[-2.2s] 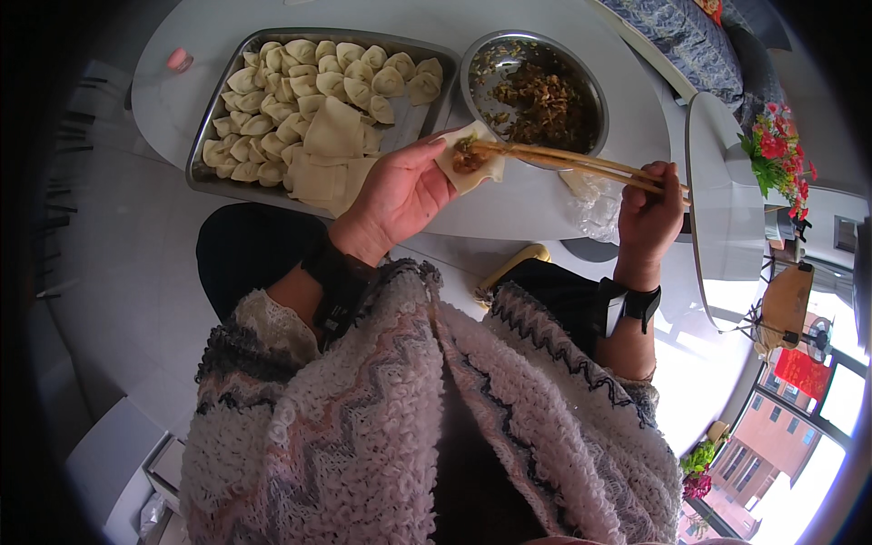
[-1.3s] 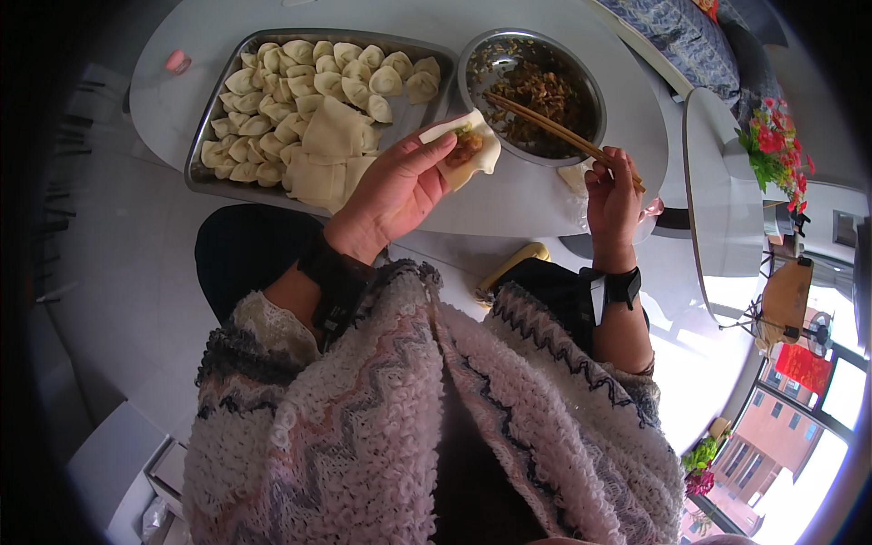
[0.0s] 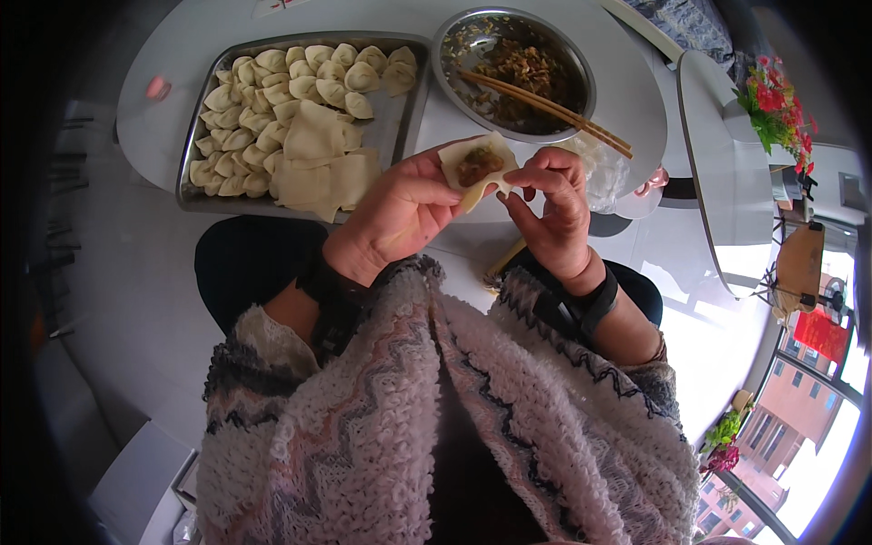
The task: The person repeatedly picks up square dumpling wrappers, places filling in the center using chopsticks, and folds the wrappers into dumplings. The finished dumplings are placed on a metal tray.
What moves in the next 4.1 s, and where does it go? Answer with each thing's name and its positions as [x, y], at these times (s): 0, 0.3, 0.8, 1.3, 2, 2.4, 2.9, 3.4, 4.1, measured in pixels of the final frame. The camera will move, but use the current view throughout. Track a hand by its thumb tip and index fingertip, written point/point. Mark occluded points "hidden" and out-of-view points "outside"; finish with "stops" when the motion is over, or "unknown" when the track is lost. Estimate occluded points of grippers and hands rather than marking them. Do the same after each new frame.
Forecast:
dumpling wrapper with filling: [478, 166] [481, 170] [485, 179] [483, 177] [483, 177] [481, 176] [481, 190] stops
left hand: [458, 194]/[489, 147] [459, 199]/[492, 149] [491, 208]/[504, 152] [487, 195]/[502, 151] [458, 196]/[494, 142] [457, 198]/[493, 147] [493, 231]/[509, 166] [490, 205]/[498, 176] [481, 190]/[498, 175]
right hand: [503, 197]/[505, 177] [510, 193]/[511, 179] [512, 194]/[517, 184] [511, 211]/[486, 201] [512, 202]/[516, 185] [511, 202]/[515, 185] [506, 189]/[511, 179] [507, 185]/[510, 178] [508, 188]/[513, 164]

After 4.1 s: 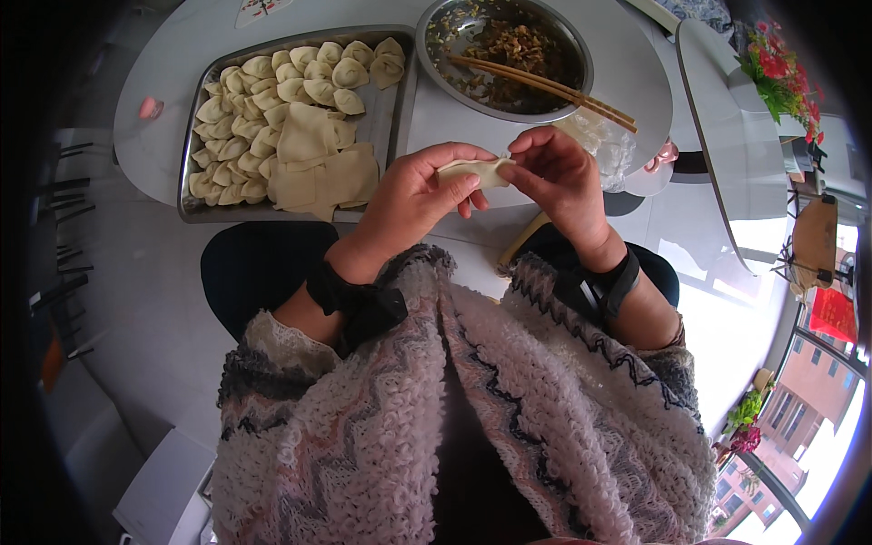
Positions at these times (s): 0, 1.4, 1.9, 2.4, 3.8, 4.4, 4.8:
dumpling wrapper with filling: [476, 173] [466, 168] [472, 176] [470, 171] [471, 165] [487, 155] [487, 159]
left hand: [476, 177]/[494, 160] [477, 188]/[490, 150] [480, 192]/[492, 149] [480, 189]/[489, 145] [480, 184]/[481, 145] [468, 172]/[460, 144] [468, 174]/[468, 155]
right hand: [506, 173]/[509, 148] [518, 158]/[504, 141] [507, 173]/[504, 160] [507, 164]/[500, 153] [488, 184]/[474, 132] [498, 171]/[490, 137] [495, 173]/[488, 140]

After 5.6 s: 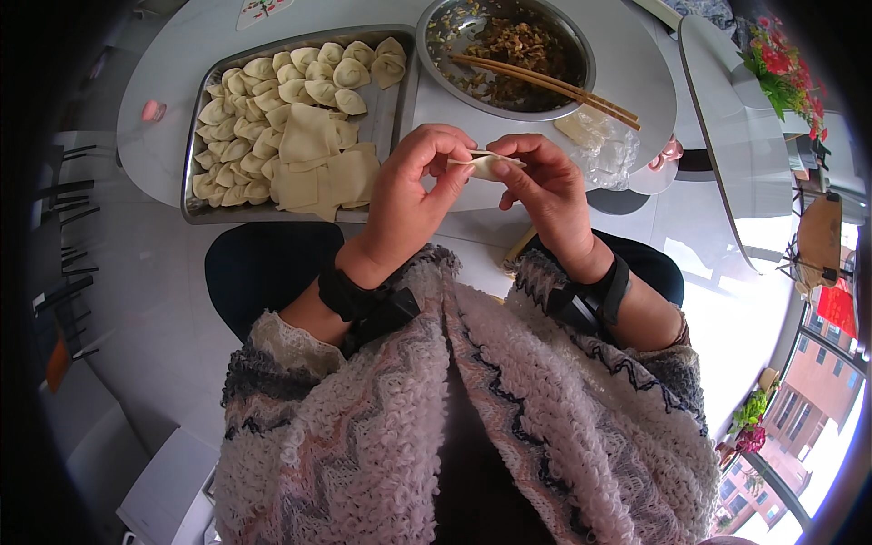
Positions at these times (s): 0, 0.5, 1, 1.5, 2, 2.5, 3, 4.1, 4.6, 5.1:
left hand: [466, 167]/[463, 157] [469, 169]/[466, 158] [468, 165]/[465, 157] [470, 168]/[468, 159] [485, 177]/[493, 146] [486, 175]/[491, 155] [485, 178]/[488, 157] [485, 181]/[489, 161] stops

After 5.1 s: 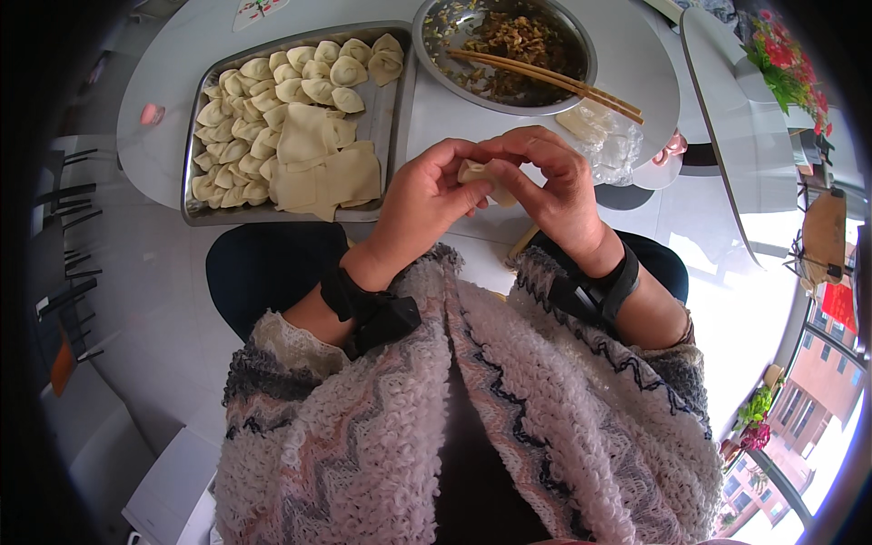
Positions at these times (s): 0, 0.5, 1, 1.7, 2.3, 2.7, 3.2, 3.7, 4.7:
dumpling wrapper with filling: [480, 176] [475, 175] [476, 175] [482, 178] [481, 179] [486, 163] [473, 146] [474, 151] [479, 154]
left hand: [488, 185]/[490, 160] [491, 188]/[491, 163] [491, 184]/[489, 162] [494, 188]/[492, 160] [493, 191]/[493, 166] [473, 163]/[478, 141] [452, 147]/[453, 127] [461, 151]/[463, 131] [468, 157]/[465, 140]
right hand: [497, 165]/[489, 152] [491, 172]/[492, 165] [488, 173]/[487, 155] [490, 169]/[486, 159] [491, 170]/[492, 164] [519, 139]/[501, 130] [511, 149]/[509, 143] [515, 145]/[505, 134] [511, 150]/[503, 144]

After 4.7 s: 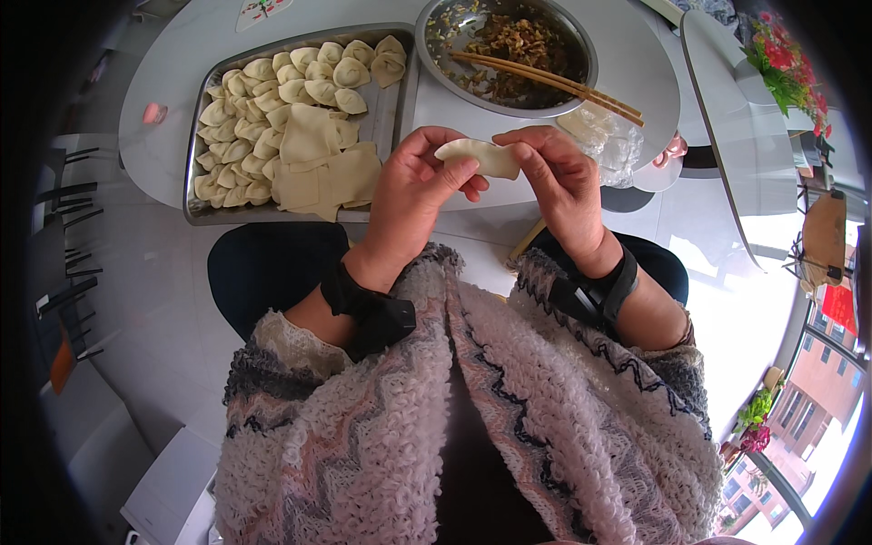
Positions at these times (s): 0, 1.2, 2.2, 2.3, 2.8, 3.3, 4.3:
left hand: [470, 159]/[468, 142] [482, 172]/[482, 155] stops

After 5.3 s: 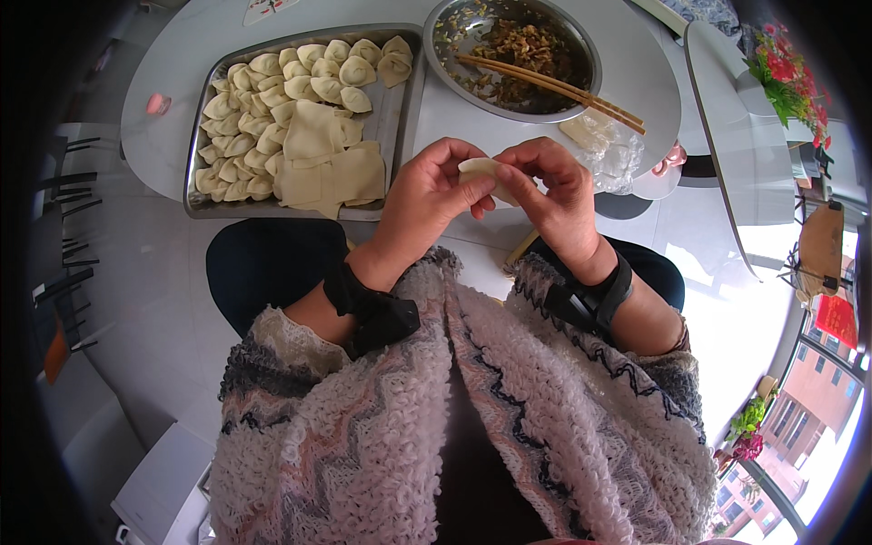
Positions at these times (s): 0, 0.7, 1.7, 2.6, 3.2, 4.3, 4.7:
dumpling wrapper with filling: [485, 174] [485, 181] [498, 146] [495, 158] [498, 158] [484, 175] [489, 174]
left hand: [490, 178]/[488, 165] [493, 187]/[492, 162] [474, 157]/[468, 136] [478, 172]/[478, 160] [479, 172]/[486, 163] [474, 178]/[478, 162] [472, 171]/[473, 164]
right hand: [499, 171]/[503, 164] [500, 169]/[497, 166] [536, 138]/[529, 128] [507, 160]/[512, 149] [506, 159]/[506, 145] [503, 177]/[498, 162] [496, 182]/[495, 153]

